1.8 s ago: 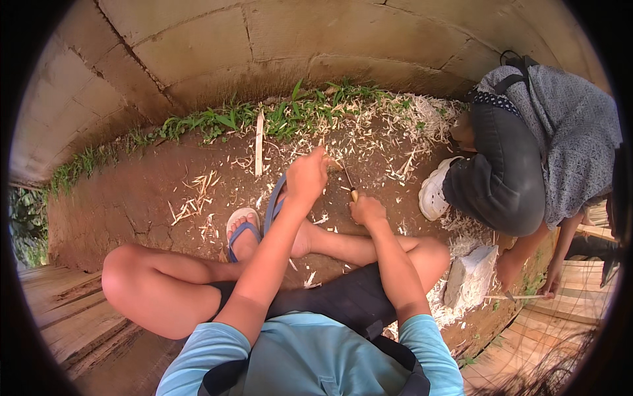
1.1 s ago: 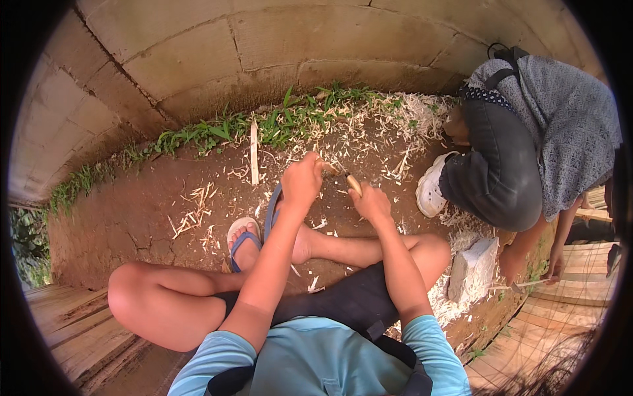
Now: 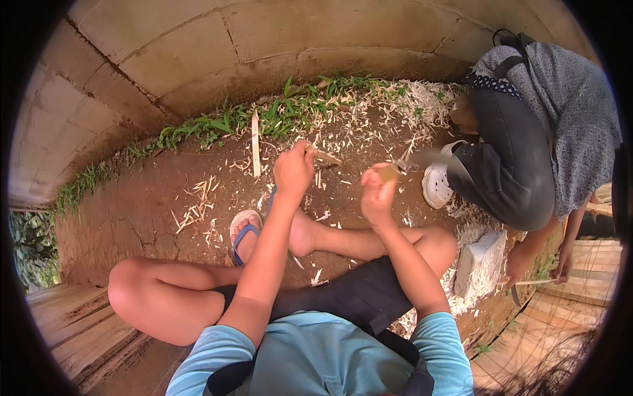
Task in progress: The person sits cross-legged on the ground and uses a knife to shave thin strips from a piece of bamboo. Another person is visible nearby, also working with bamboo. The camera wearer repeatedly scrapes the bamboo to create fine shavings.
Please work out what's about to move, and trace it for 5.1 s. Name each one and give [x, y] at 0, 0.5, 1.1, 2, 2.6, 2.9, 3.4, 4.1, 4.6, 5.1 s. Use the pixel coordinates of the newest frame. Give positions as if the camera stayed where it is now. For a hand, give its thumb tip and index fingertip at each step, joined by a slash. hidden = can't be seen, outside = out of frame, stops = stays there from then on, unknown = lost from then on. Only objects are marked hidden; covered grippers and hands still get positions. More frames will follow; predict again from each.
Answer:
curved knife with wooden handle: [408, 164] [340, 169] [350, 179] [352, 175] [350, 165] [347, 175] [345, 175] [352, 179] [344, 159] [341, 159]
left hand: [312, 152]/[307, 151] [315, 154]/[308, 153] [322, 155]/[316, 156] [329, 155]/[323, 155] [327, 153]/[320, 153] [321, 150]/[315, 150] [321, 151]/[315, 151] [325, 154]/[318, 155] [329, 155]/[321, 157] [324, 154]/[316, 157]
right hand: [359, 180]/[364, 176] [345, 192]/[356, 194] [359, 202]/[370, 202] [358, 196]/[369, 195] [352, 185]/[363, 181] [351, 195]/[361, 201] [355, 191]/[366, 184] [356, 191]/[366, 190] [356, 182]/[368, 176] [352, 183]/[363, 180]

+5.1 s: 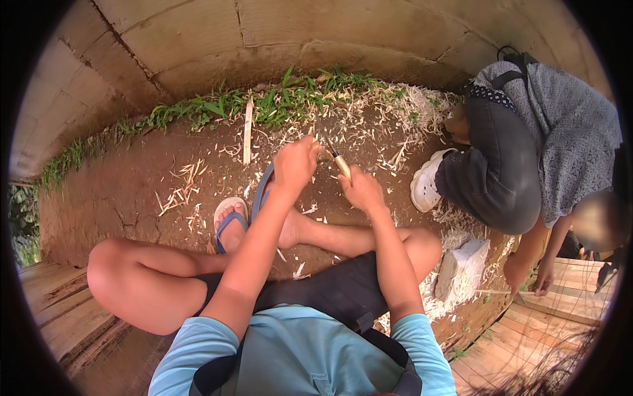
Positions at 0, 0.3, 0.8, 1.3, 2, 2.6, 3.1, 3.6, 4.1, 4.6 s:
curved knife with wooden handle: [334, 154] [334, 158] [336, 150] [337, 157] [385, 147] [333, 156] [338, 166] [370, 172] [342, 151] [340, 165]
right hand: [343, 179]/[354, 178] [347, 173]/[358, 169] [343, 177]/[352, 178] [345, 178]/[354, 173] [363, 165]/[373, 156] [338, 176]/[345, 182] [345, 191]/[355, 191] [347, 181]/[355, 173] [339, 181]/[345, 187] [346, 187]/[357, 183]

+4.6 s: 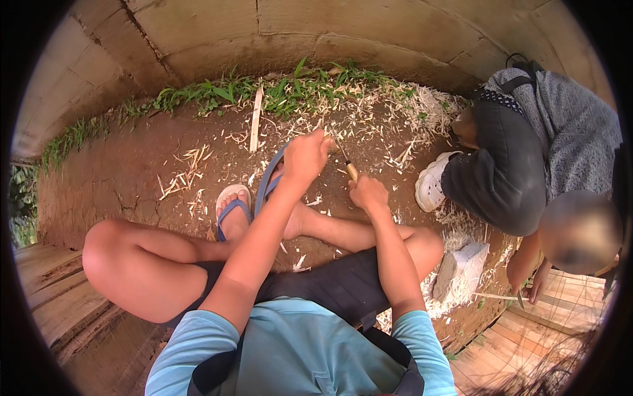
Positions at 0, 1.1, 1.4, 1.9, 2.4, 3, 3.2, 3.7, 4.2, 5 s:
curved knife with wooden handle: [346, 158] [332, 152] [336, 153] [339, 162] [355, 153] [359, 147] [427, 164] [403, 130] [390, 123] [350, 170]
short bamboo piece: [329, 144] [319, 135] [322, 140] [322, 140] [330, 141] [328, 144] [332, 141] [331, 140] [333, 143] [329, 145]
left hand: [329, 141]/[319, 142] [307, 129]/[303, 133] [318, 136]/[313, 136] [322, 137]/[312, 139] [329, 137]/[318, 139] [329, 140]/[319, 142] [331, 139]/[322, 141] [329, 138]/[320, 140] [333, 143]/[323, 144] [324, 142]/[313, 141]
right hand: [352, 181]/[362, 177] [331, 170]/[340, 169] [335, 172]/[343, 168] [340, 183]/[350, 181] [354, 174]/[362, 170] [369, 174]/[378, 172] [375, 169]/[388, 161] [369, 157]/[377, 147] [370, 149]/[375, 147] [352, 184]/[362, 181]

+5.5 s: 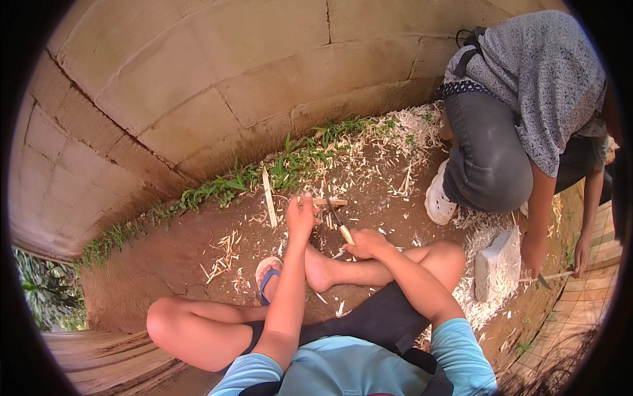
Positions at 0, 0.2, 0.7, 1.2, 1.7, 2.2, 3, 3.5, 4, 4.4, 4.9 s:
curved knife with wooden handle: [337, 221] [337, 207] [337, 203] [346, 206] [349, 205] [350, 209] [355, 195] [353, 216] [354, 210] stops
short bamboo piece: [322, 202] [304, 197] [309, 202] [328, 198] [327, 197] [327, 199] [331, 197] [325, 194] [324, 194] [327, 196] [330, 193]
left hand: [309, 195]/[309, 202] [304, 198]/[302, 199] [313, 202]/[313, 198] [316, 207]/[316, 197] [312, 207]/[312, 198] [314, 201]/[316, 189] [322, 201]/[323, 189] [320, 196]/[316, 185] [325, 193]/[321, 190] [328, 193]/[324, 188] [329, 191]/[325, 186]
right hand: [347, 246]/[355, 237] [355, 227]/[361, 220] [357, 218]/[362, 212] [358, 218]/[365, 213] [353, 219]/[362, 219] [356, 221]/[363, 227] [367, 217]/[376, 212] [364, 240]/[373, 232] [362, 226]/[369, 218] [363, 228]/[372, 222] [366, 225]/[375, 217]

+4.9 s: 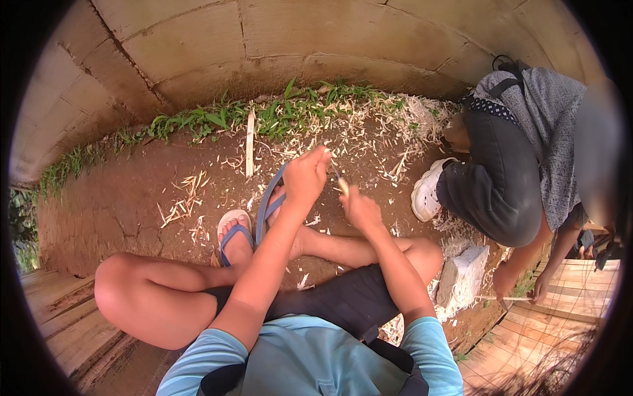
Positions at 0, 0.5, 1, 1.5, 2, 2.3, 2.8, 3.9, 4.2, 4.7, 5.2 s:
curved knife with wooden handle: [338, 178] [409, 173] [370, 164] [330, 183] [332, 179] [332, 174] [370, 165] [337, 184] [339, 179] [333, 176] [333, 180]
short bamboo piece: [327, 157] [329, 154] [315, 160] [317, 158] [318, 160] [320, 159] [322, 155] [327, 165] [322, 164] [317, 162] [312, 161]
left hand: [327, 154]/[323, 148] [327, 153]/[323, 149] [305, 147]/[300, 144] [310, 150]/[303, 143] [310, 153]/[306, 149] [315, 152]/[309, 148] [321, 154]/[318, 151] [326, 157]/[320, 157] [318, 154]/[313, 155] [311, 151]/[304, 154] [309, 152]/[301, 159]
right hand: [350, 199]/[360, 193] [356, 188]/[365, 182] [360, 186]/[368, 180] [329, 207]/[340, 210] [337, 201]/[347, 200] [334, 200]/[343, 196] [353, 186]/[359, 180] [339, 207]/[349, 205] [346, 198]/[355, 197] [342, 198]/[351, 196] [346, 205]/[354, 199]

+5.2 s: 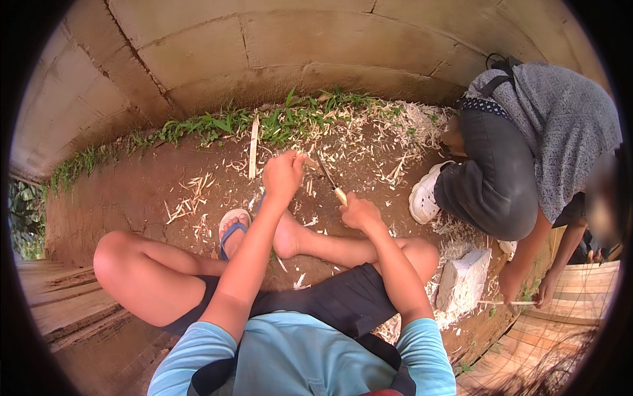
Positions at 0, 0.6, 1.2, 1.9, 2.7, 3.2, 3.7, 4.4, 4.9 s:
curved knife with wooden handle: [331, 182] [331, 170] [380, 138] [365, 150] [331, 164] [324, 185] [379, 168] [330, 173] [325, 181]
left hand: [306, 153]/[299, 160] [314, 157]/[305, 165] [318, 158]/[309, 164] [312, 156]/[304, 162] [309, 158]/[308, 162] [297, 151]/[295, 156] stops
right hand: [343, 207]/[352, 201] [338, 193]/[348, 188] [362, 174]/[368, 165] [356, 183]/[363, 178] [343, 189]/[354, 186] [332, 211]/[342, 210] [358, 193]/[361, 189] [339, 194]/[344, 202] [336, 209]/[348, 207]

